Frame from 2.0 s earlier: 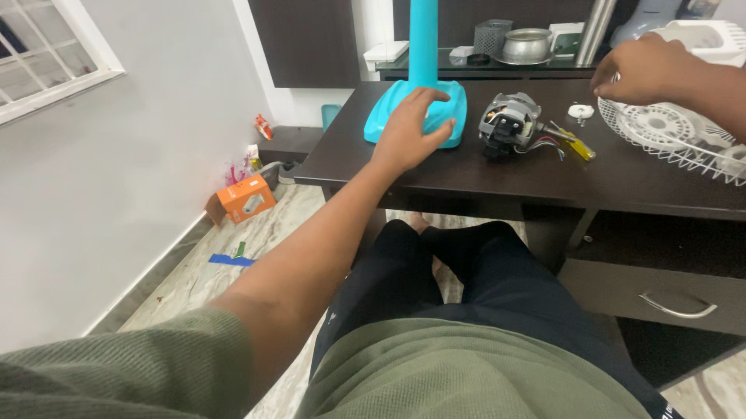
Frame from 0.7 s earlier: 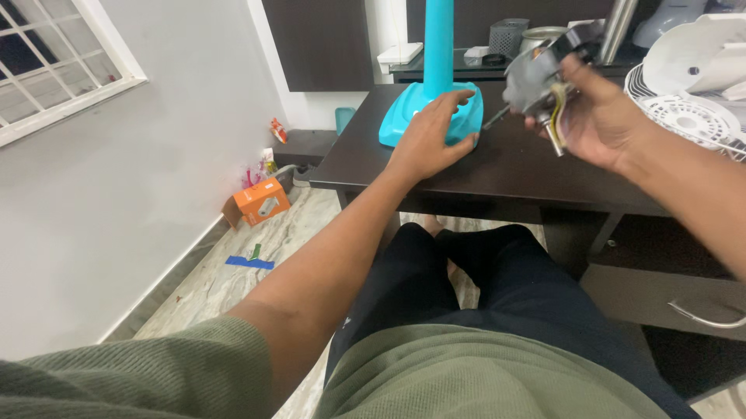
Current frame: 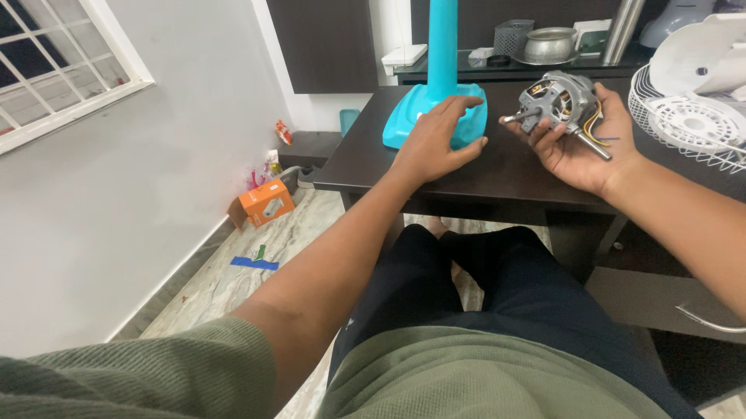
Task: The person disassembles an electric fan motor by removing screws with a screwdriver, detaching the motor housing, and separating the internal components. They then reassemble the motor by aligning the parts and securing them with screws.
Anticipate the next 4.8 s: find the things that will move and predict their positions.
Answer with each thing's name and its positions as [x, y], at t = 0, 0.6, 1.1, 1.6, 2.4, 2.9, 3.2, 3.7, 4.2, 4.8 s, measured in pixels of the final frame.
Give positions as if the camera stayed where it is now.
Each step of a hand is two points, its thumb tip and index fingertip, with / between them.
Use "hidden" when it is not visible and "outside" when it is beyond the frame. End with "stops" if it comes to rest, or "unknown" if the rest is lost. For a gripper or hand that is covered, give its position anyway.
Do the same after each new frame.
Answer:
metal fan motor: [561, 102] [556, 103] [554, 105] [546, 112] [516, 101] [514, 101] [513, 102] [513, 103] [514, 102] [520, 106]
round white slotted motor cover: [694, 122] [694, 122] [694, 122] [694, 122] [694, 122] [691, 104] outside outside outside [587, 7]
left hand: [483, 145]/[480, 100] [526, 137]/[519, 77] [535, 151]/[562, 59] [544, 165]/[568, 69] [543, 111]/[509, 88] [541, 111]/[510, 91] [541, 110]/[508, 94] [540, 111]/[508, 92] [542, 111]/[506, 91] [550, 123]/[516, 91]
right hand: [597, 82]/[524, 103] [581, 94]/[517, 119] [581, 88]/[538, 116] [566, 86]/[539, 122] [678, 128]/[702, 81] [667, 137]/[676, 81] [710, 52]/outside outside outside [550, 72]/[564, 30]

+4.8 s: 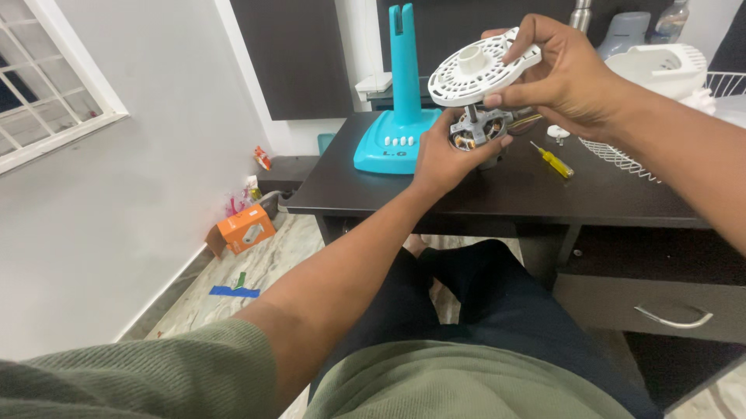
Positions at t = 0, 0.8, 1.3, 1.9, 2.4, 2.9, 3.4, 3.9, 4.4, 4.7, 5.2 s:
round white slotted motor cover: [481, 69] [478, 93] [483, 112] [482, 137] [488, 130] [483, 127] [481, 126] stops
left hand: [506, 143]/[475, 116] [506, 148]/[474, 115] [506, 149]/[468, 109] [505, 156]/[453, 97] [506, 154]/[454, 86] [503, 150]/[450, 83] [509, 154]/[452, 81] [502, 147]/[446, 78] [500, 147]/[447, 79] [503, 147]/[449, 78] [507, 152]/[464, 86]
right hand: [500, 100]/[507, 63] [508, 126]/[519, 91] [511, 147]/[518, 114] [490, 138]/[498, 100] [495, 135]/[499, 109] [490, 133]/[506, 101] stops

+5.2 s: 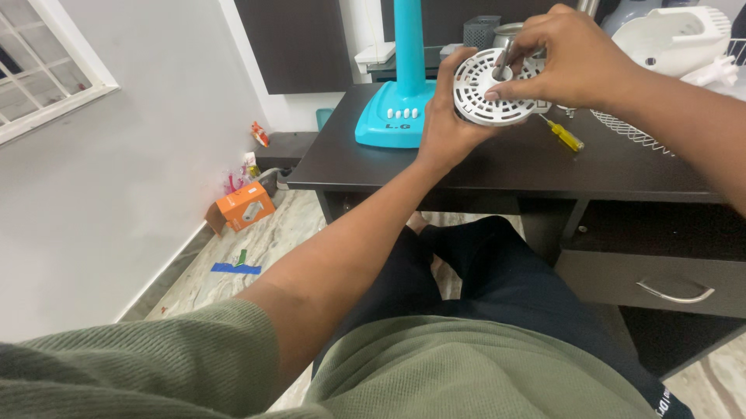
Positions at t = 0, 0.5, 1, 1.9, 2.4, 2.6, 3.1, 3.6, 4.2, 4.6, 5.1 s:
round white slotted motor cover: [497, 86] [499, 87] [499, 88] [498, 87] [501, 86] [501, 85] [494, 82] [482, 79] [479, 80] stops
left hand: [518, 123]/[474, 50] [514, 122]/[477, 59] [513, 124]/[476, 57] [517, 124]/[475, 58] [513, 120]/[472, 57] [514, 120]/[473, 53] [510, 121]/[471, 57] [503, 110]/[454, 53] [497, 104]/[440, 52] stops
right hand: [496, 106]/[518, 71] [499, 105]/[511, 71] [501, 106]/[510, 70] [517, 112]/[518, 55] [512, 129]/[503, 62] [512, 130]/[505, 60] [525, 105]/[515, 19] [613, 67]/[612, 57] [575, 108]/[565, 105] [574, 106]/[566, 95] [608, 60]/[613, 54]

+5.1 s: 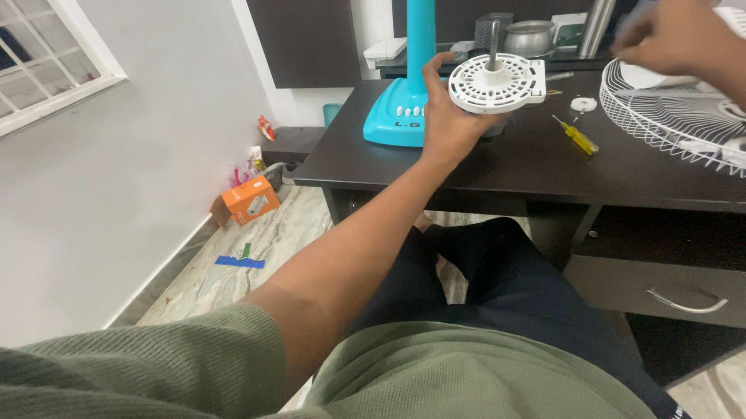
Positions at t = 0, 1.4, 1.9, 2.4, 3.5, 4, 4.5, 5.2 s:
metal fan motor: hidden hidden hidden [500, 94] [493, 100] [504, 104] [529, 94] [535, 92]
round white slotted motor cover: [494, 83] [501, 77] [500, 75] outside [678, 119] stops
left hand: [515, 107]/[451, 51] [518, 108]/[452, 52] [514, 109]/[453, 53] [527, 103]/[455, 49] [491, 76]/[458, 64] [478, 65]/[462, 67] [495, 81]/[495, 74] [518, 98]/[505, 67]
right hand: [628, 62]/[634, 56] [590, 53]/[571, 36] [508, 127]/[501, 47] [557, 37]/outside [581, 122]/[593, 46] [513, 129]/[527, 90] [565, 78]/[542, 87] [578, 68]/[528, 105]

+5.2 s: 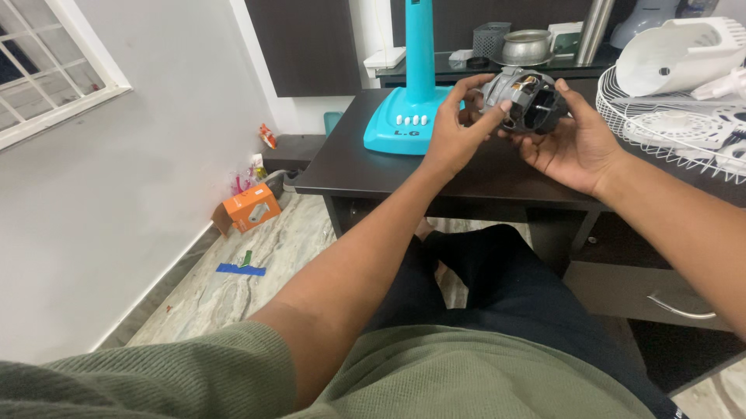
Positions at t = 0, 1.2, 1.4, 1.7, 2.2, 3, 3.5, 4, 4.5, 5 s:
metal fan motor: [522, 101] [502, 96] [493, 95] [485, 94] [486, 90] [515, 104] [472, 81] [474, 97] [491, 106] [499, 109]
small white plastic gear: [579, 109] [579, 109] [579, 109] [571, 113] [535, 110] [542, 77] [545, 104] [558, 99] [573, 73] [567, 41]
left hand: [506, 107]/[493, 78] [525, 130]/[487, 69] [518, 124]/[476, 66] [512, 121]/[463, 66] [514, 119]/[460, 60] [518, 139]/[504, 84] [481, 70]/[448, 69] [431, 73]/[493, 87] [456, 76]/[522, 97] [466, 85]/[520, 104]
right hand: [562, 78]/[517, 114] [575, 77]/[570, 78] [595, 100]/[592, 93] [568, 104]/[569, 97] [547, 119]/[551, 101] [556, 84]/[550, 82] [552, 112]/[543, 108] [565, 101]/[548, 101] [586, 79]/[570, 77] [567, 49]/[565, 46]

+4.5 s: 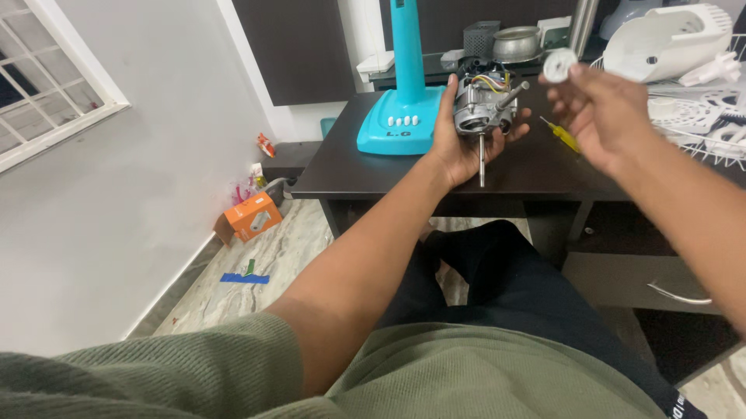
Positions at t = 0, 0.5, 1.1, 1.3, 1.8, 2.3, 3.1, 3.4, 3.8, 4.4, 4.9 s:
metal fan motor: [484, 102] [492, 104] [531, 89] [533, 87] [506, 108] [500, 121] [506, 121] [507, 122] [495, 122] stops
small white plastic gear: [559, 65] [551, 35] [584, 1] outside outside [500, 88] [487, 118] [488, 118] [488, 123] stops
left hand: [448, 74]/[514, 92] [459, 82]/[513, 100] [502, 79]/[517, 80] [520, 90]/[497, 77] [517, 129]/[479, 95] [515, 132]/[469, 108] [516, 140]/[469, 113] stops
right hand: [576, 72]/[561, 70] [556, 42]/[554, 40] [589, 0]/[584, 9] outside outside [508, 109]/[505, 86] [498, 135]/[491, 117] [500, 129]/[493, 113] [498, 127]/[490, 120] [502, 125]/[497, 117] [493, 140]/[490, 123]

